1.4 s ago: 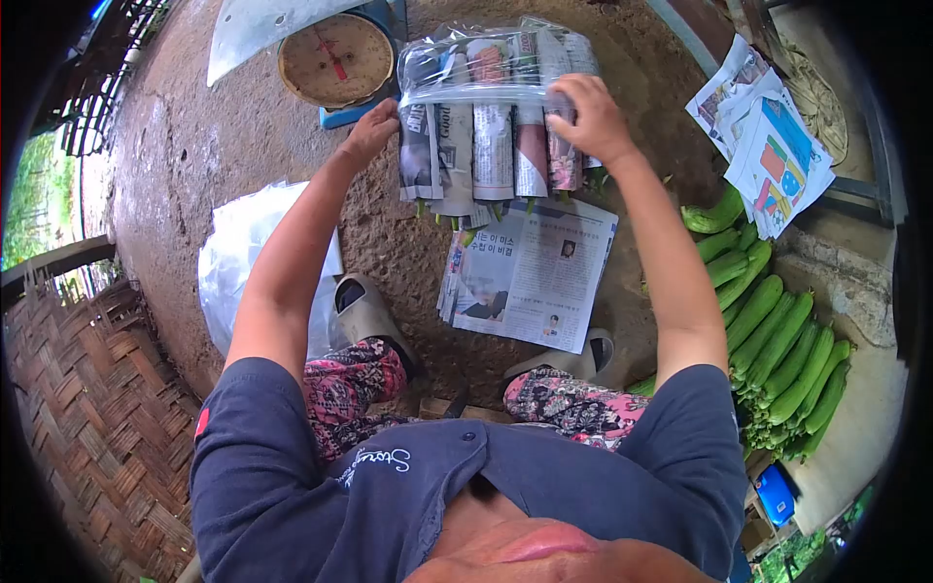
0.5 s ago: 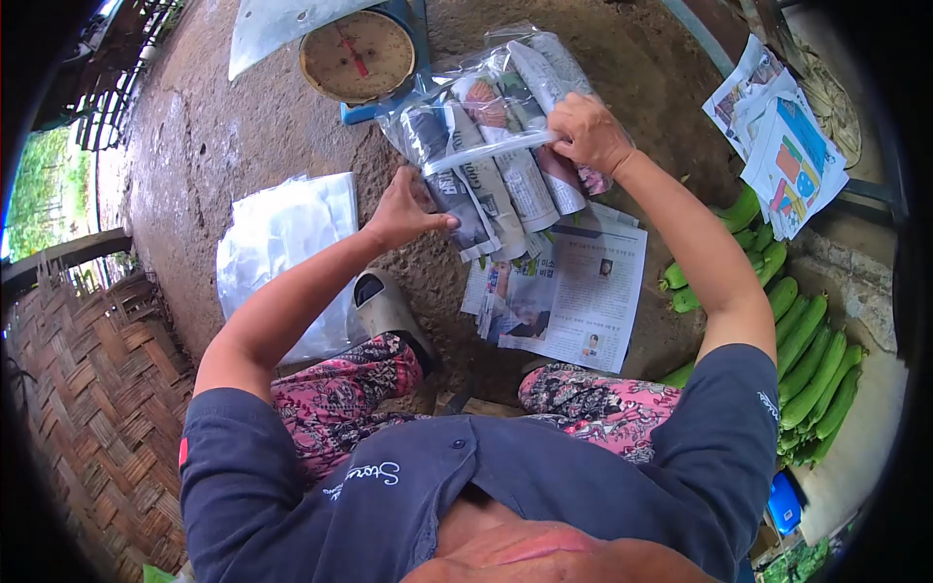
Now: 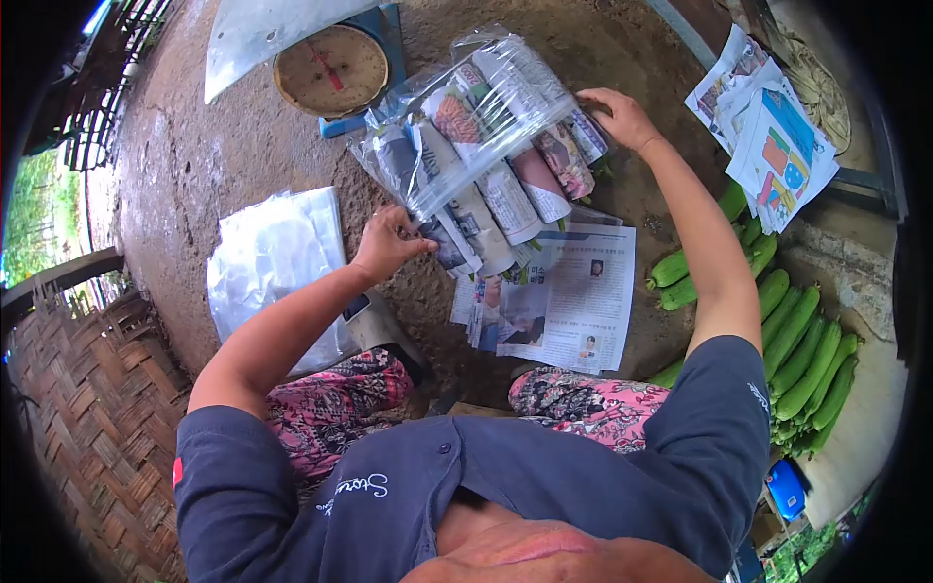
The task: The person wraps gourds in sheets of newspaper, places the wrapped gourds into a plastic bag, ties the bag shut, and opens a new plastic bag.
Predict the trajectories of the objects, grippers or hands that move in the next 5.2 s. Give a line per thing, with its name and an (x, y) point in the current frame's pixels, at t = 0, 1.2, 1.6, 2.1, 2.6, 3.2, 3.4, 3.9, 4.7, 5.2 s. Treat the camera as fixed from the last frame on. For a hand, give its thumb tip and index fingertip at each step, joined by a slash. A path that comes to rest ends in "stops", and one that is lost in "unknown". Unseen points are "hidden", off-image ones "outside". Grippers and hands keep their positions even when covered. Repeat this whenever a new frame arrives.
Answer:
clear plastic bag of wrapped gourds: (481, 149) (495, 162) (501, 159) (499, 170) (497, 202) (517, 189) (483, 91) outside (330, 22) (294, 33)
left hand: (430, 247)/(405, 232) (385, 237)/(387, 195) (405, 221)/(401, 200) (384, 223)/(378, 214) (366, 228)/(358, 219) (286, 179)/(283, 165) (181, 98)/(183, 84) (122, 44)/(126, 38) (155, 52)/(161, 44) (143, 78)/(145, 62)
right hand: (598, 112)/(582, 93) (594, 140)/(604, 142) (596, 146)/(598, 142) (605, 162)/(611, 166) (598, 199)/(586, 161) (722, 219)/(714, 145) (802, 88)/outside unknown

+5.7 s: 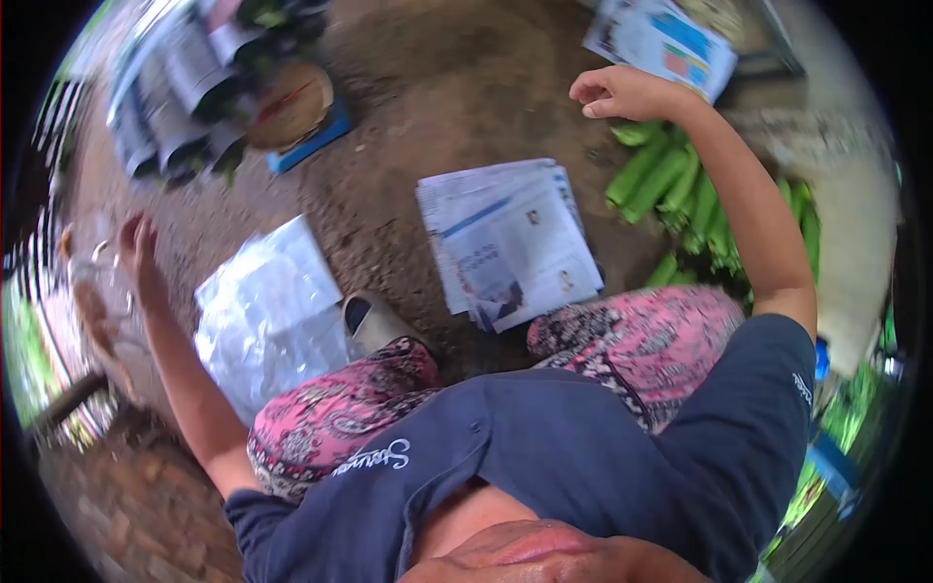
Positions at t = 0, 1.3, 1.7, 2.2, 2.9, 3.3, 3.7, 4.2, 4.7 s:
thick green gourd: (636, 171) (636, 171) (636, 159) (684, 142) (588, 185) (664, 172) (653, 168) stops
long green gourd: (736, 200) (736, 200) (736, 200) (736, 200) (736, 200) (736, 200) (736, 200) (737, 195) (526, 228)
printed newspaper sheet: (518, 251) (518, 251) (518, 251) (518, 251) (517, 228) stops
left hand: (142, 221)/(139, 212) (501, 319)/(517, 282) (503, 329)/(519, 296) (501, 340)/(518, 298) (482, 298)/(497, 271) (476, 297)/(491, 273) (476, 301)/(491, 272) (481, 297)/(495, 267) (476, 290)/(485, 268)
right hand: (588, 103)/(578, 90) (615, 189)/(603, 180) (619, 186)/(606, 173) (702, 146)/(714, 139) (589, 146)/(581, 133) (687, 130)/(691, 142) (714, 166)/(729, 166) (723, 192)/(732, 192) (536, 241)/(530, 215)

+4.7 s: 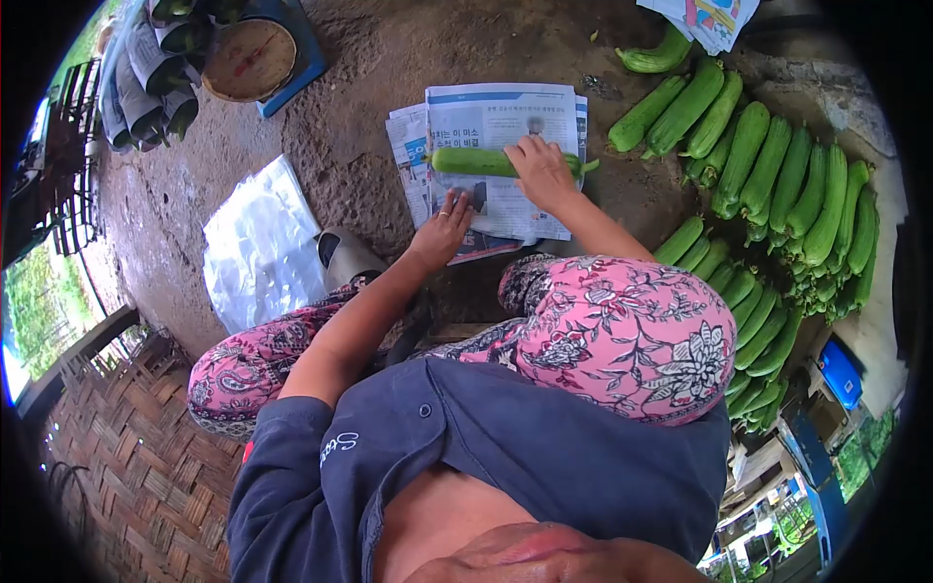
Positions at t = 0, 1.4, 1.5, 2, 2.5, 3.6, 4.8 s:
long green gourd: (507, 163) (507, 163) (507, 163) (506, 161) (516, 160) (509, 150) outside
printed newspaper sheet: (503, 157) (498, 147) (499, 147) (500, 147) (499, 135) (499, 125) outside
left hand: (455, 231)/(467, 207) (453, 218)/(460, 214) (453, 216)/(459, 213) (467, 214)/(469, 207) (469, 156)/(471, 149) (466, 148)/(470, 135) outside
right hand: (522, 179)/(513, 148) (559, 213)/(555, 206) (560, 212)/(556, 207) (560, 200)/(570, 194) (553, 190)/(561, 176) (526, 159)/(520, 152) unknown

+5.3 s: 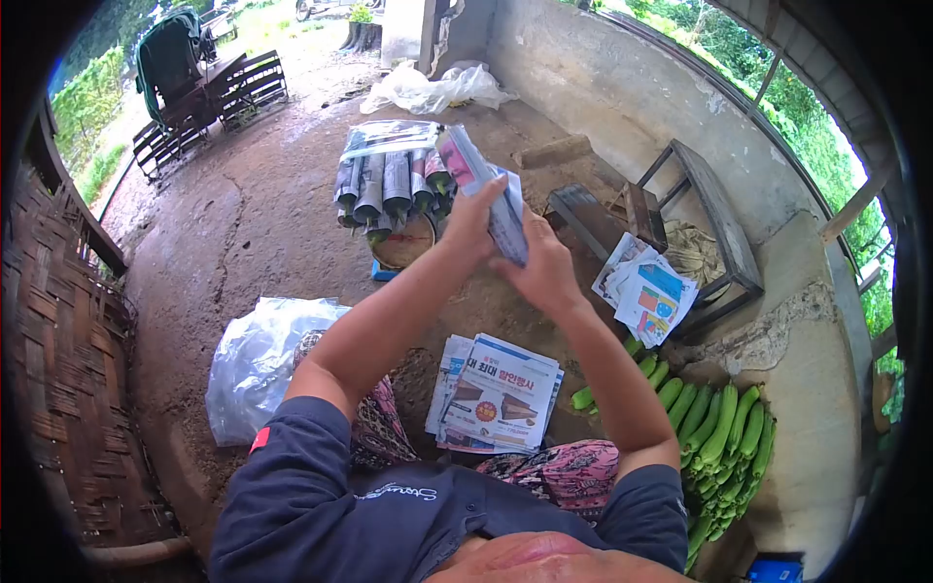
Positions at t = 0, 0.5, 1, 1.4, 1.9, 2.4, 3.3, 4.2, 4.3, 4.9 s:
clear plastic bag of wrapped gourds: (394, 175) (394, 175) (403, 171) (404, 171) (404, 172) (404, 183) (404, 178) (401, 184) (402, 183) (411, 208)
long green gourd: (485, 197) (480, 222) (483, 218) (447, 210) (413, 191) (406, 186) (406, 186) (405, 187) (406, 186) (417, 205)
printed newspaper sheet: (485, 197) (480, 222) (482, 218) (446, 210) (413, 189) (407, 181) (407, 181) (405, 184) (406, 182) (418, 201)
left hand: (502, 180)/(503, 180) (453, 138)/(454, 140) (379, 156)/(378, 144) (376, 139)/(380, 137) (379, 145)/(382, 142) (354, 153)/(351, 145) (340, 178)/(343, 169) (336, 193)/(337, 191) (329, 192)/(332, 195) (338, 185)/(345, 188)
right hand: (509, 246)/(524, 204) (485, 249)/(472, 223) (474, 218)/(477, 198) (420, 212)/(437, 186) (399, 162)/(412, 144) (530, 231)/(538, 230) (490, 198)/(487, 194) (470, 162)/(470, 166) (472, 163)/(471, 166) (495, 187)/(494, 196)

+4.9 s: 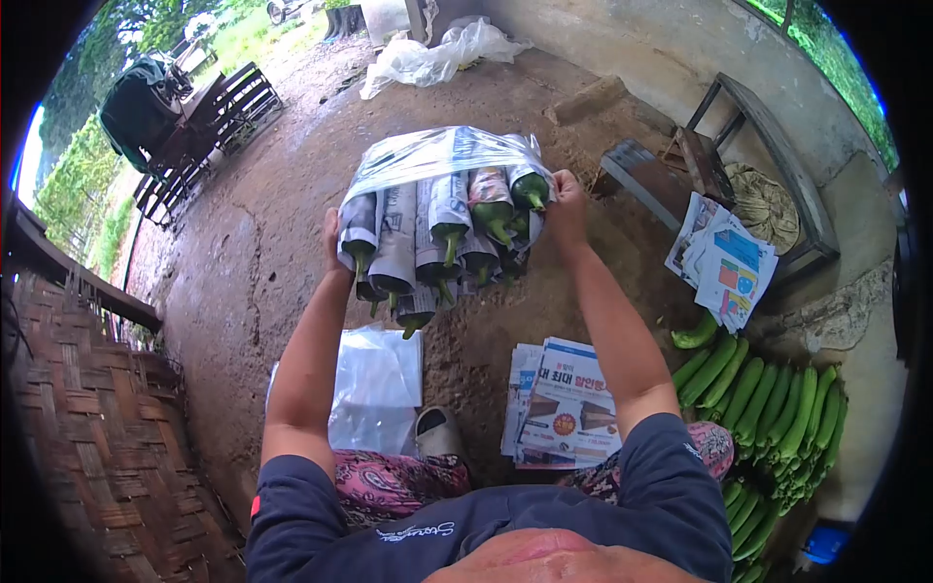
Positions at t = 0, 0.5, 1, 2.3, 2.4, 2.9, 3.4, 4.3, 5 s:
clear plastic bag of wrapped gourds: (442, 216) (547, 355) (566, 465) (578, 450) (574, 448) (584, 453) (579, 442) (602, 424) (622, 426)
long green gourd: (449, 207) (563, 272) (559, 421) (571, 399) (569, 393) (572, 392) (575, 391) (595, 371) hidden
printed newspaper sheet: (449, 201) (568, 257) (554, 435) hidden hidden hidden (573, 403) hidden hidden
left hand: (343, 212)/(353, 212) (444, 341)/(463, 328) (483, 459)/(488, 448) (486, 415)/(504, 397) (530, 422)/(553, 390) (633, 431)/(645, 406) (633, 342)/(640, 326) (616, 376)/(605, 383) (612, 376)/(600, 394)
right hand: (546, 177)/(546, 188) (668, 314)/(668, 323) (648, 433)/(652, 428) (672, 425)/(673, 422) (673, 421)/(674, 417) (676, 414)/(675, 409) (605, 503)/(599, 498) (636, 440)/(636, 459) (669, 372)/(668, 388)

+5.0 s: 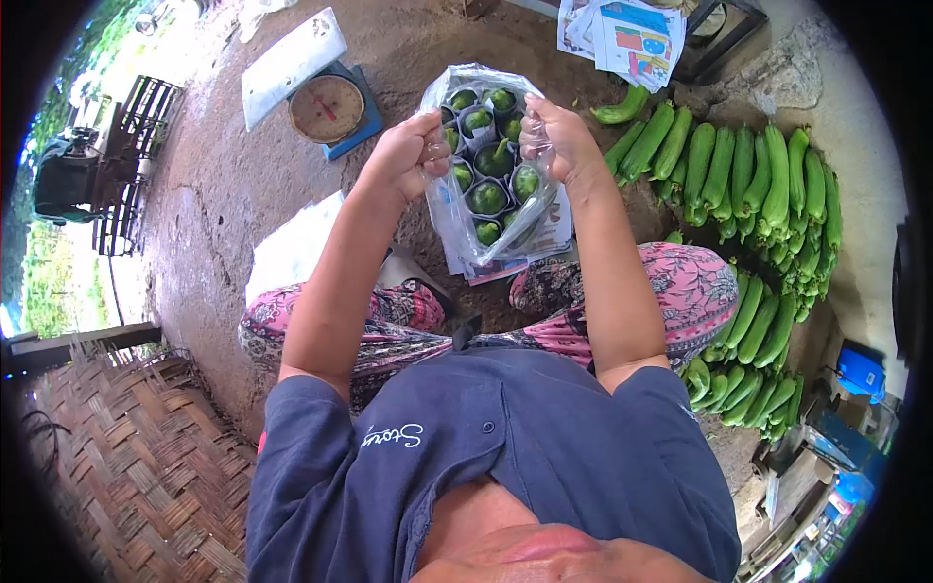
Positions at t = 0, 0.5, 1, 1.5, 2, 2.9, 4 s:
clear plastic bag of wrapped gourds: (488, 163) (466, 172) (451, 180) (465, 185) (468, 190) (456, 187) (461, 181)
left hand: (439, 110)/(426, 126) (438, 114)/(427, 129) (447, 123)/(439, 136) (474, 126)/(453, 134) (492, 176)/(456, 95) (468, 133)/(470, 124) (485, 152)/(500, 137)
right hand: (527, 98)/(531, 112) (505, 98)/(515, 118) (466, 140)/(477, 145) (449, 147)/(440, 133) (459, 144)/(446, 150) (484, 113)/(478, 101) (481, 181)/(491, 129)

